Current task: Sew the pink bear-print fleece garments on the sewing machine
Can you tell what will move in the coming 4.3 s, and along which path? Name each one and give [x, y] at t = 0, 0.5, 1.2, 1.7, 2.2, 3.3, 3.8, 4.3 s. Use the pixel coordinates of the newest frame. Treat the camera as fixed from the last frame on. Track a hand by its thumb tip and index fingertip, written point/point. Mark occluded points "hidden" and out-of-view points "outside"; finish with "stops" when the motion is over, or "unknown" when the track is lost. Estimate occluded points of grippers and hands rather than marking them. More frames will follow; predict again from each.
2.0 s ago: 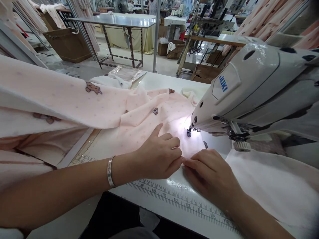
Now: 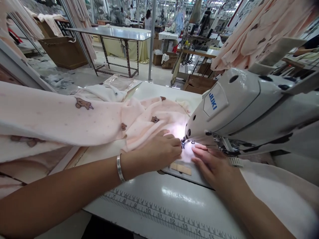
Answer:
pink bear-print fleece garment: [122, 123] [119, 128] [114, 135] outside outside hidden hidden hidden
pink bear-print fleece garment: hidden hidden hidden hidden hidden outside [67, 137] [114, 189]
right hand: [195, 158]/[192, 150] [200, 158]/[194, 152] [188, 169]/[179, 162] unknown

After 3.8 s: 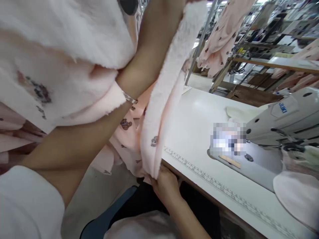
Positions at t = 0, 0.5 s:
pink bear-print fleece garment: [155, 116] [184, 153]
right hand: [152, 181]/[151, 174] [316, 232]/[310, 213]

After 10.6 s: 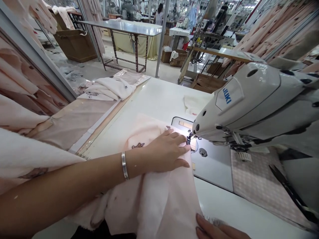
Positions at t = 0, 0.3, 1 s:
pink bear-print fleece garment: [142, 189] [142, 171] [137, 178]
left hand: [190, 163]/[190, 149] [192, 204]/[191, 173] [180, 159]/[185, 143]

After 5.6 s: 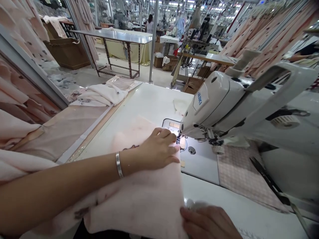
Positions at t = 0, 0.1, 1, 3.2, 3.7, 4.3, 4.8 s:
pink bear-print fleece garment: [132, 186] [131, 182] [131, 156] hidden [124, 175] [123, 180] [120, 180]
left hand: [180, 158]/[177, 147] [179, 154]/[174, 149] [175, 192]/[182, 168] unknown

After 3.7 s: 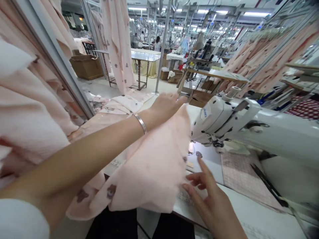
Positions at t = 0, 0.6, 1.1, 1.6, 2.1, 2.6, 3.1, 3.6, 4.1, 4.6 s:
pink bear-print fleece garment: [147, 169] [145, 174] [143, 174] [144, 178] [149, 172] [152, 159] [152, 162] [139, 148] [132, 146] [135, 148]
left hand: [178, 106]/[180, 104] [183, 155]/[178, 158] [182, 151]/[179, 151] [181, 164]/[185, 156] [185, 160]/[187, 153] [186, 140]/[183, 141] unknown
right hand: [190, 189]/[199, 164] [185, 195]/[175, 186] [187, 187]/[178, 186] [191, 187]/[180, 183] [191, 185]/[183, 178] [191, 160]/[186, 156] [137, 156]/[132, 140] [181, 190]/[176, 180] [185, 184]/[188, 188] [193, 161]/[190, 161]

